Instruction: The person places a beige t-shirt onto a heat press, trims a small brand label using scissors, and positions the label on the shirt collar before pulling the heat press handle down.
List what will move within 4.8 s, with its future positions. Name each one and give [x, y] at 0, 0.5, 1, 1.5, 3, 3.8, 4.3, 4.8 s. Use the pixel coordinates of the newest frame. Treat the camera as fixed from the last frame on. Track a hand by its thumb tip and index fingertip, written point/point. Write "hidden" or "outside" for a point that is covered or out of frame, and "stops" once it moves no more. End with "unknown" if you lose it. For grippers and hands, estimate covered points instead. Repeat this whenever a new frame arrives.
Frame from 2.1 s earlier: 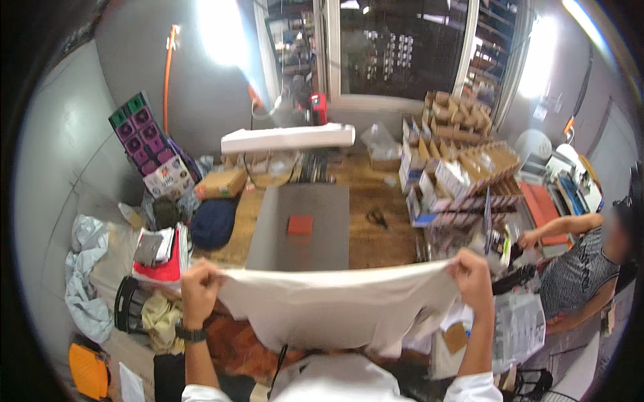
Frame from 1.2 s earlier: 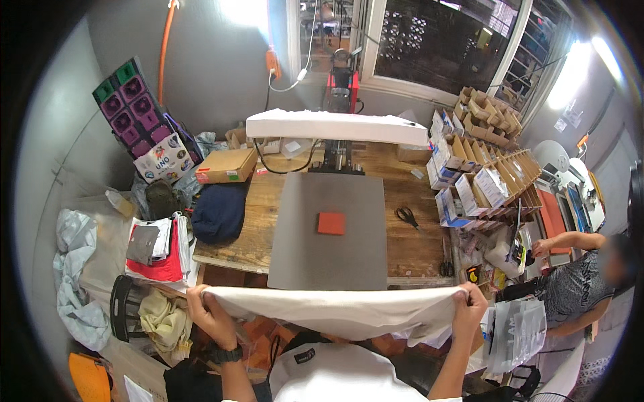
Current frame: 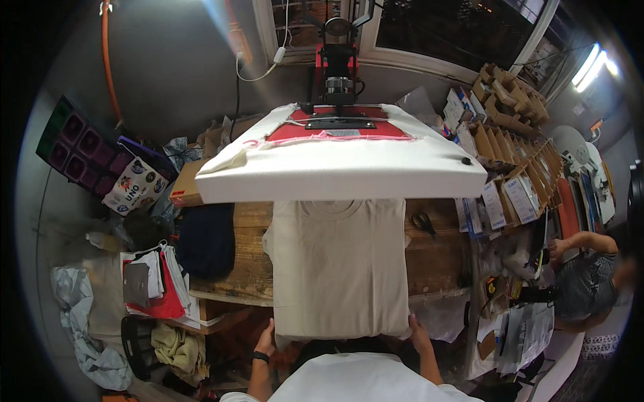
beige t-shirt: [340, 263] [340, 287] [341, 300] [339, 286] stops
left hand: [271, 319]/[283, 320] [255, 344]/[261, 348] [258, 361]/[265, 364] [275, 314]/[275, 312] [330, 265]/[335, 231] [332, 263]/[330, 230] [333, 264]/[333, 232] [328, 265]/[331, 235]
right hand: [413, 315]/[403, 320] [428, 335]/[426, 346] [425, 345]/[423, 354] [421, 306]/[423, 300] [358, 265]/[351, 226] [355, 259]/[351, 229] [360, 263]/[344, 241] [358, 262]/[354, 234]

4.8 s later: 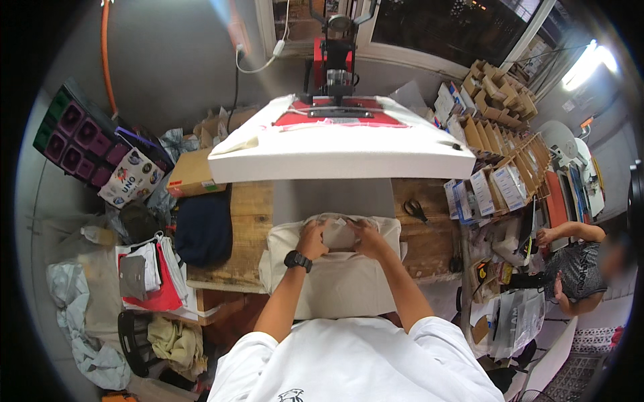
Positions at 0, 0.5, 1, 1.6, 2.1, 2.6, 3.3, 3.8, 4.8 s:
left hand: [325, 252]/[328, 223] [333, 260]/[326, 234] [335, 252]/[331, 222] [325, 245]/[323, 218] [326, 247]/[325, 219] [322, 249]/[324, 222] [331, 250]/[331, 218] [327, 244]/[326, 219] [313, 262]/[297, 227]
right hand: [354, 249]/[350, 222] [419, 331]/[325, 304] unknown

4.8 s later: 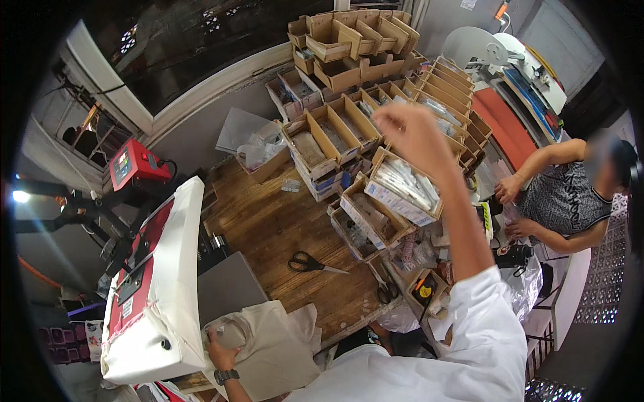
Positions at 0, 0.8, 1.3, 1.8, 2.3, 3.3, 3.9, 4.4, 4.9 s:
beige t-shirt: [264, 350] [255, 340] [250, 335] [254, 337] [260, 341] [246, 367] stops
small translucent brand label: hidden hidden hidden [360, 95] [392, 98] [306, 381] [300, 352] [311, 384] outside
black-handled scissors: [383, 287] [383, 287] [383, 287] [383, 287] [383, 287] [383, 287] [376, 283] outside outside
left hand: [239, 353]/[210, 331] [225, 343]/[206, 324] [225, 344]/[197, 321] [230, 344]/[201, 323] [237, 347]/[207, 326] [303, 386]/[301, 363] [303, 359]/[293, 348] [322, 390]/[299, 382] outside
right hand: [376, 126]/[370, 121] [362, 116]/[362, 108] [358, 100]/[357, 95] [366, 93]/[366, 89] [411, 104]/[403, 87] [314, 379]/[307, 373] [378, 289]/[384, 280] outside/[345, 377] outside

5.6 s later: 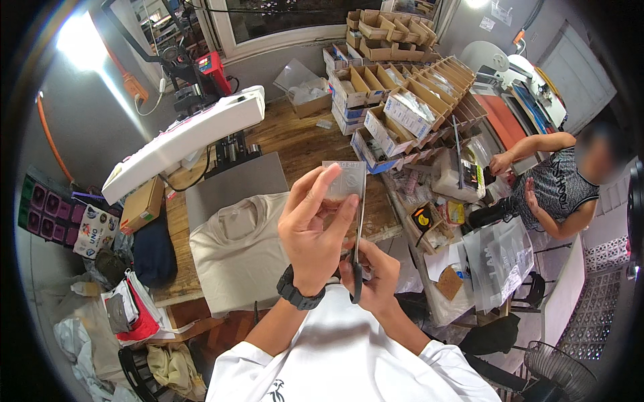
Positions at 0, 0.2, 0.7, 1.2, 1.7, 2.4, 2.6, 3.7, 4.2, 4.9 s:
small translucent brand label: [344, 179] [346, 178] [351, 172] [363, 160] [355, 156] [356, 144] [355, 146] [361, 148] [366, 151] [386, 155]
black-handled scissors: [357, 255] [360, 254] [363, 242] [382, 209] [384, 218] [375, 238] [373, 237] [373, 230] [374, 231] [392, 226]
left hand: [352, 202]/[338, 167] [354, 200]/[340, 165] [359, 192]/[347, 160] [370, 171]/[356, 145] [360, 160]/[354, 134] [363, 171]/[351, 144] [365, 171]/[351, 144] [367, 173]/[356, 142] [370, 176]/[358, 144] [389, 179]/[382, 150]
right hand: [340, 264]/[347, 242] [342, 262]/[348, 242] [345, 251]/[353, 235] [369, 217]/[372, 211] [363, 238]/[371, 216] [348, 263]/[353, 233] [347, 261]/[353, 233] [349, 251]/[356, 228] [352, 247]/[359, 229] [363, 241]/[374, 220]

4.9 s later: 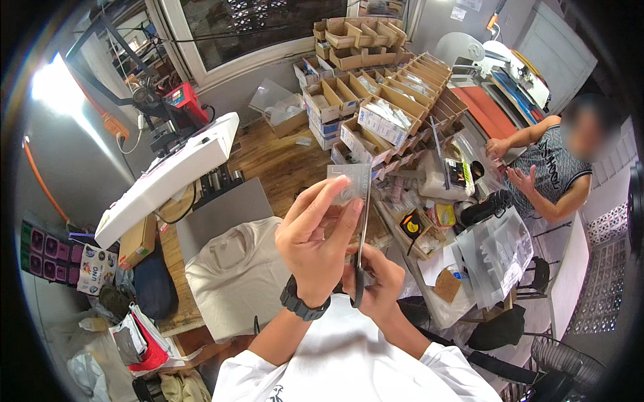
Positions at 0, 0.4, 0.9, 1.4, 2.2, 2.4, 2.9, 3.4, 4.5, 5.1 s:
small translucent brand label: [348, 183] [353, 179] [315, 174] [312, 177] [320, 181] [323, 183] [325, 184] [323, 180] [344, 156] [313, 151]
black-handled scissors: [360, 256] [371, 246] [362, 262] [348, 266] [349, 263] [351, 263] [357, 262] [355, 257] [367, 221] [378, 180]
left hand: [354, 207]/[343, 179] [357, 199]/[348, 178] [337, 199]/[323, 169] [329, 203]/[322, 174] [334, 209]/[327, 174] [339, 209]/[330, 175] [340, 211]/[333, 176] [339, 204]/[331, 170] [355, 175]/[339, 140] [321, 153]/[314, 149]
right hand: [341, 267]/[349, 246] [349, 257]/[357, 240] [339, 278]/[344, 254] [328, 287]/[332, 262] [330, 281]/[336, 259] [333, 281]/[337, 259] [339, 279]/[342, 259] [339, 271]/[343, 254] [355, 235]/[357, 222] [361, 198]/[360, 177]

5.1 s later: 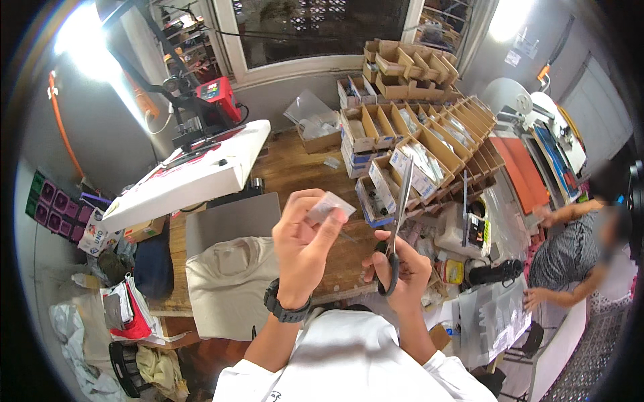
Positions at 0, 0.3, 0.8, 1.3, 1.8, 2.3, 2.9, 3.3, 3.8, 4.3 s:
small translucent brand label: [331, 208] [315, 205] [351, 197] [354, 201] [358, 201] [359, 195] [370, 193] [302, 261] [258, 317] [250, 295]
black-handled scissors: [392, 244] [365, 264] [387, 278] [377, 286] [376, 280] [375, 274] [387, 264] [371, 265] [377, 256] [344, 267]
left hand: [339, 212]/[333, 205] [312, 209]/[299, 188] [354, 219]/[341, 184] [363, 225]/[350, 193] [366, 224]/[354, 190] [367, 219]/[358, 184] [378, 219]/[368, 183] [307, 272]/[301, 256] [268, 315]/[257, 310] [245, 298]/[242, 288]
right hand: [370, 259]/[376, 237] [349, 285]/[353, 256] [350, 317]/[354, 274] [345, 305]/[352, 280] [346, 296]/[355, 272] [347, 290]/[357, 268] [358, 276]/[370, 254] [373, 277]/[377, 262] [371, 269]/[375, 259] [260, 294]/[261, 296]

